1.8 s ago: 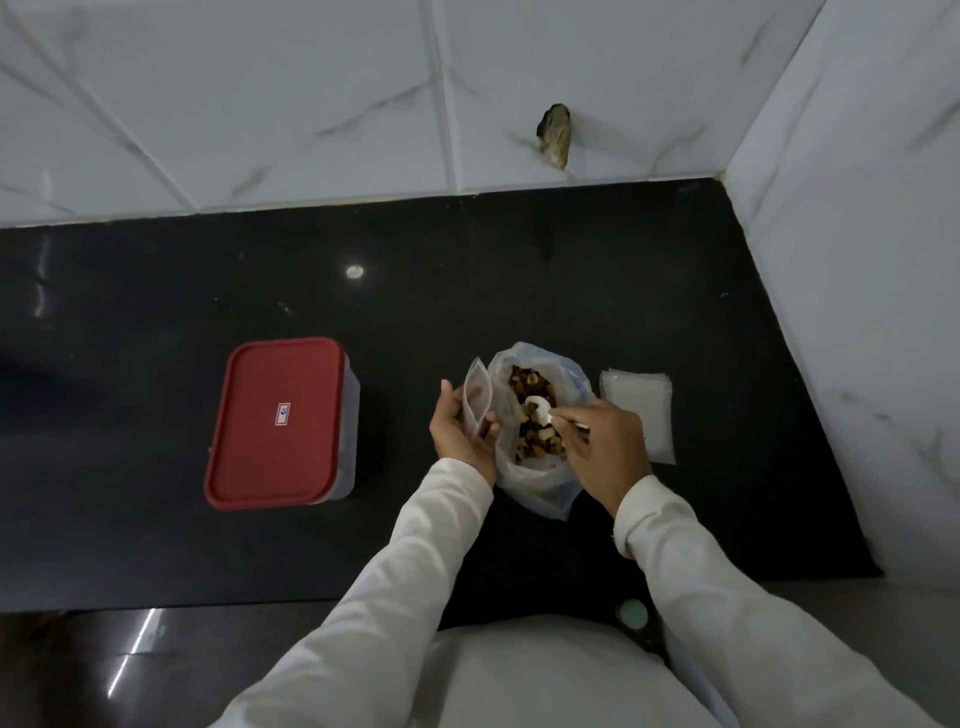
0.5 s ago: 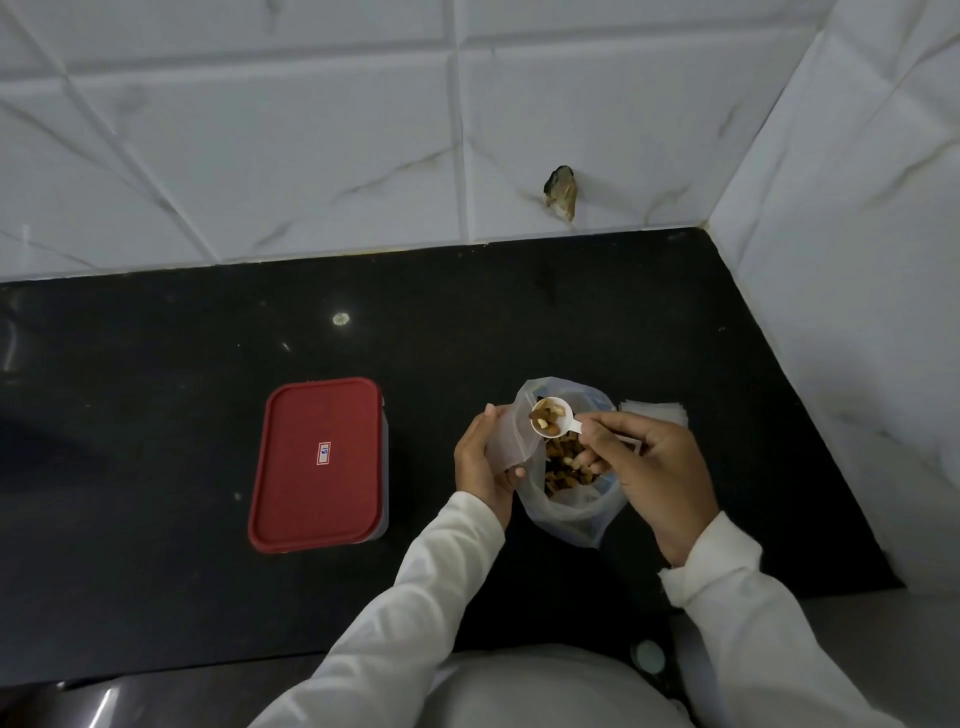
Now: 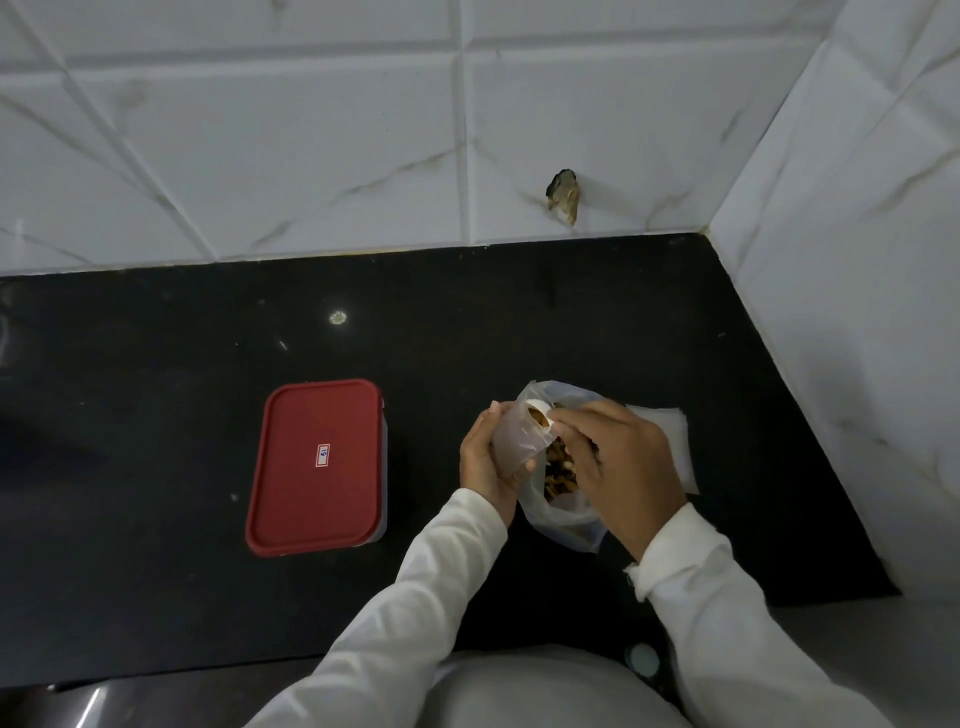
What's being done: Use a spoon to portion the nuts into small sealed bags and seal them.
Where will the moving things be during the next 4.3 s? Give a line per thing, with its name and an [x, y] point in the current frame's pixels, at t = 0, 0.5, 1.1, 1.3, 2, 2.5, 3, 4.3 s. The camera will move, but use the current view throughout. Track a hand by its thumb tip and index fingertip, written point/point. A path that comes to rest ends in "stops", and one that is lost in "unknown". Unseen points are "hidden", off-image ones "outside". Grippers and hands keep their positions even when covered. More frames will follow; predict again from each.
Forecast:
white plastic measuring spoon: [542, 414] [541, 391] [589, 458] [571, 450] [563, 472] [585, 463] [567, 402] [525, 396]
left hand: [505, 404]/[531, 410] [506, 395]/[530, 405] [493, 420]/[517, 422] [498, 421]/[520, 424] [496, 419]/[516, 418] [489, 417]/[513, 418] [504, 409]/[524, 412] [498, 396]/[527, 398]
right hand: [565, 432]/[551, 412] [585, 430]/[558, 408] [619, 465]/[604, 460] [583, 502]/[589, 472] [577, 472]/[567, 473] [612, 468]/[600, 462] [598, 408]/[589, 398] [573, 423]/[538, 410]

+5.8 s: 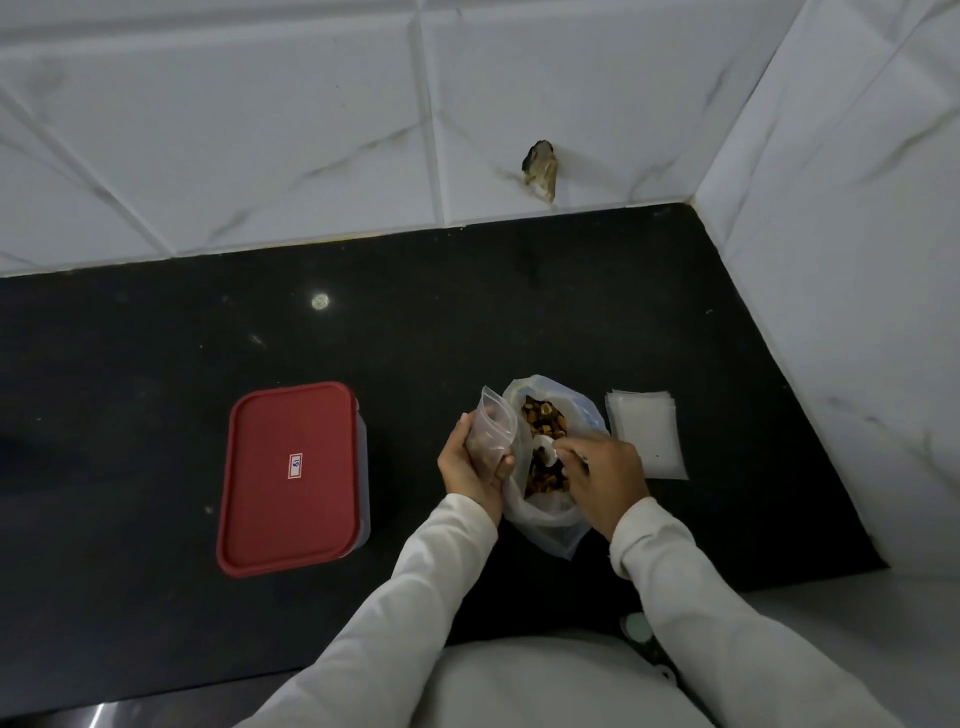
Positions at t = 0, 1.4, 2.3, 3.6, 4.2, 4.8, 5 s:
white plastic measuring spoon: [545, 447] [528, 398] [505, 399] [544, 455] stops
left hand: [472, 414]/[499, 415] [474, 401]/[497, 401] [470, 402]/[502, 400] [495, 396]/[492, 390] [496, 379]/[497, 378] [481, 371]/[489, 380] [479, 374]/[487, 383]
right hand: [577, 451]/[572, 439] [557, 400]/[542, 393] [554, 418]/[538, 408] [521, 386]/[515, 382] [509, 374]/[501, 375] stops

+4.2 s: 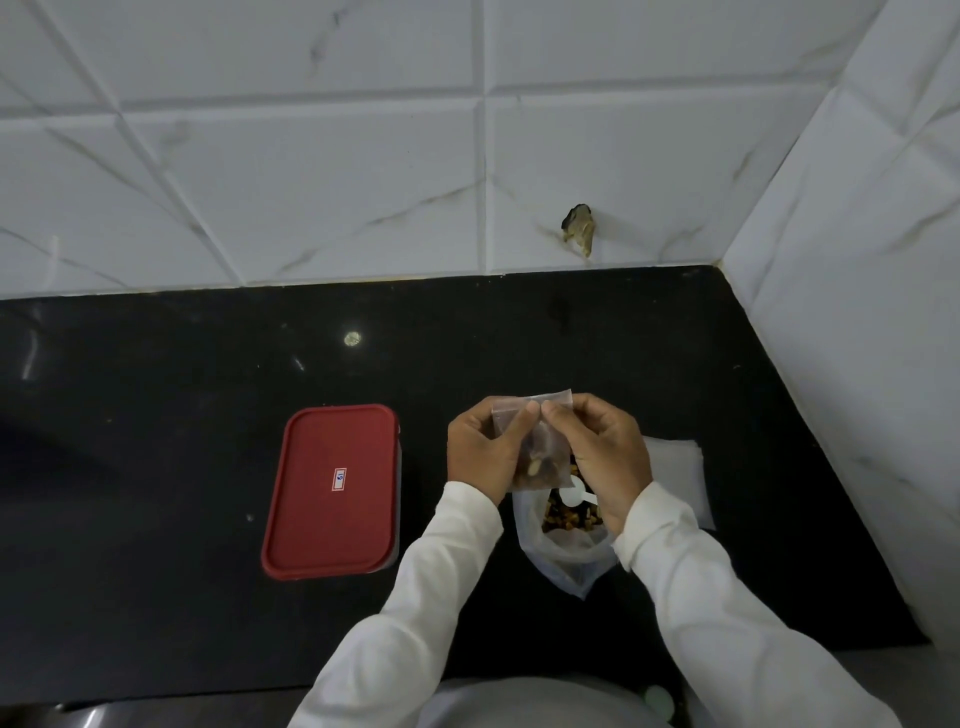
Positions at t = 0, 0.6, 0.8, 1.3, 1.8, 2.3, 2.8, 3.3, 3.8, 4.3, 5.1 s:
small clear zip bag: [534, 441] [528, 439] [529, 442] [525, 445] [523, 443] [508, 408] [484, 386] [476, 394] [485, 387] [470, 386] [470, 386]
left hand: [534, 410]/[535, 410] [520, 401]/[528, 410] [518, 404]/[525, 413] [500, 408]/[515, 412] [490, 404]/[509, 418] [476, 380]/[490, 389] [465, 378]/[464, 376] [457, 391]/[455, 387] [477, 376]/[472, 358] [703, 418]/[716, 401] [688, 507]/[686, 465]
right hand: [546, 405]/[539, 407] [544, 404]/[540, 407] [546, 406]/[541, 409] [545, 412]/[543, 412] [557, 407]/[549, 412] [520, 392]/[517, 396] [501, 369]/[499, 369] [493, 381]/[497, 386] [530, 361]/[524, 346] [718, 438]/[718, 423] [697, 504]/[707, 484]

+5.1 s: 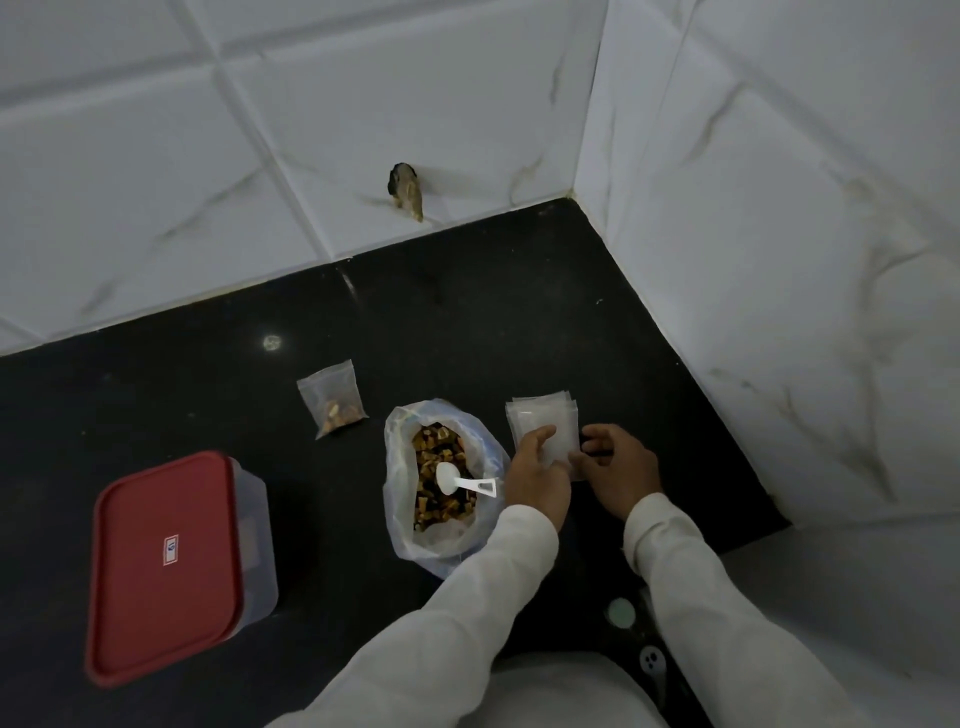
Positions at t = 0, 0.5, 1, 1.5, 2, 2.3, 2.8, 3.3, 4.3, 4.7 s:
white plastic measuring spoon: [453, 479] [453, 479] [453, 479] [453, 479] [453, 479] [453, 479] [453, 479] [453, 479] [455, 478] [433, 422]
small clear zip bag: [545, 431] [558, 403] [352, 408] [314, 423] [318, 431] [350, 436] [353, 427] [334, 461] [354, 473] [373, 476]
left hand: [557, 465]/[552, 421] [540, 413]/[537, 386] [315, 381]/[337, 395] [290, 429]/[299, 419] [342, 455]/[317, 438] [337, 455]/[318, 435] [293, 421]/[299, 404] [297, 422]/[339, 421] [348, 453]/[372, 456] [357, 452]/[388, 456]
right hand: [572, 456]/[582, 431] [572, 415]/[573, 394] [401, 446]/[389, 433] [351, 466]/[339, 453] [350, 451]/[345, 437] [374, 459]/[394, 420] [351, 429]/[353, 394] [327, 465]/[328, 415] [452, 487]/[458, 485] [457, 475]/[455, 453]

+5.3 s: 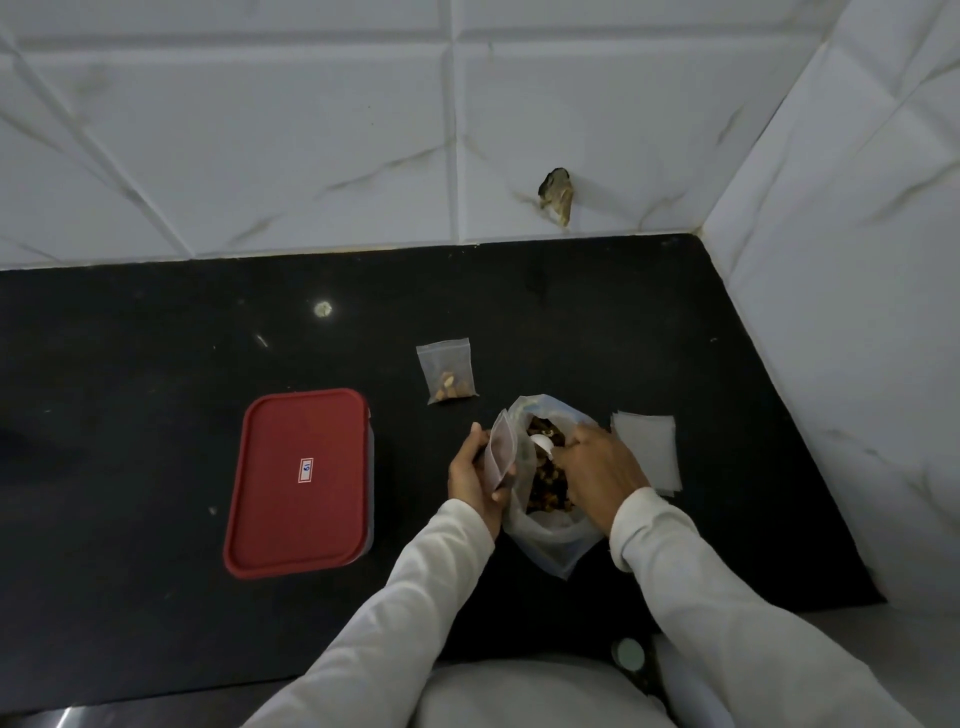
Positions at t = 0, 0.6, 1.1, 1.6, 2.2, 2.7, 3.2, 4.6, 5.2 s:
white plastic measuring spoon: [543, 444] [548, 473] [550, 484] [573, 465] [526, 431] [505, 421] [526, 409] [548, 485] [572, 437]
left hand: [484, 427]/[508, 439] [483, 427]/[509, 438] [482, 423]/[504, 432] [481, 422]/[503, 430] [479, 422]/[498, 425] [473, 414]/[493, 420] [477, 418]/[502, 421] [481, 436]/[505, 441] [481, 424]/[502, 426]
right hand: [558, 468]/[549, 446] [562, 487]/[560, 502] [571, 487]/[557, 497] [604, 482]/[586, 474] [557, 443]/[544, 431] [537, 486]/[525, 448] [567, 442]/[561, 437] [569, 486]/[558, 485] [612, 453]/[595, 447]

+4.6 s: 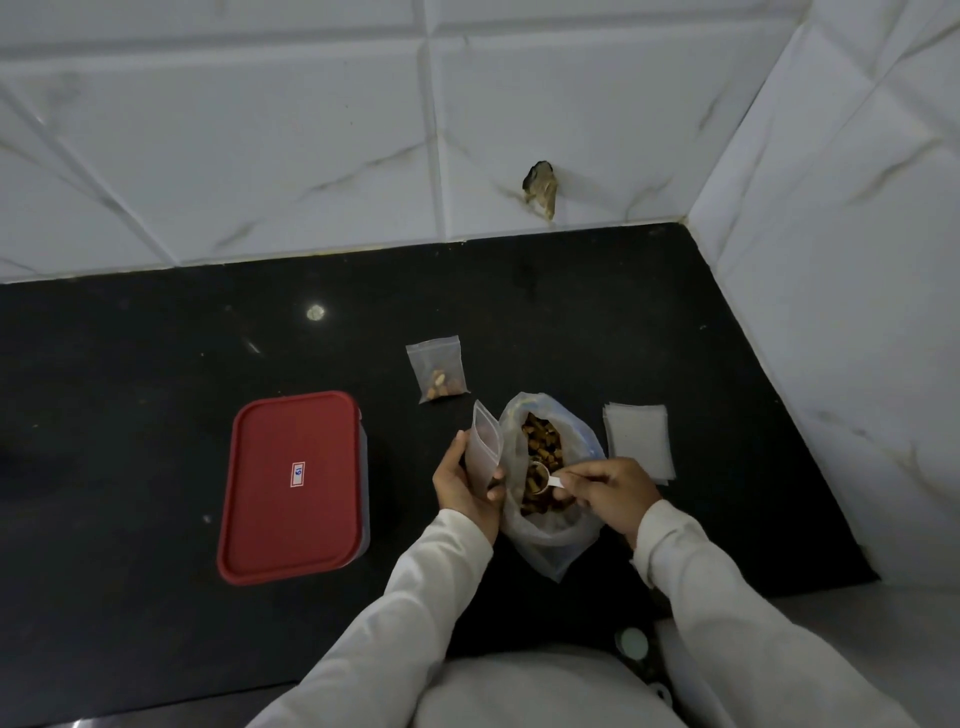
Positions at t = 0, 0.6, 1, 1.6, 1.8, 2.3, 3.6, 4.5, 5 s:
white plastic measuring spoon: [542, 479] [562, 430] [520, 422] [508, 408] [556, 408] [550, 445] [523, 415] [526, 401] [561, 460]
small clear zip bag: [483, 446] [488, 438] [495, 440] [494, 438] [488, 437] [489, 442] [491, 439] [493, 435] [478, 425]
left hand: [473, 433]/[497, 436] [473, 421]/[494, 422] [475, 421]/[493, 422] [474, 418]/[498, 415] [470, 423]/[491, 420] [471, 431]/[489, 429] [473, 421]/[493, 419] [475, 417]/[495, 415] [470, 418]/[470, 404]
right hand: [563, 479]/[551, 478] [603, 444]/[586, 439] [547, 423]/[533, 425] [545, 514]/[543, 436] [586, 442]/[576, 430] [556, 487]/[550, 450] [558, 420]/[541, 415] [553, 451]/[554, 433] [575, 468]/[573, 466]

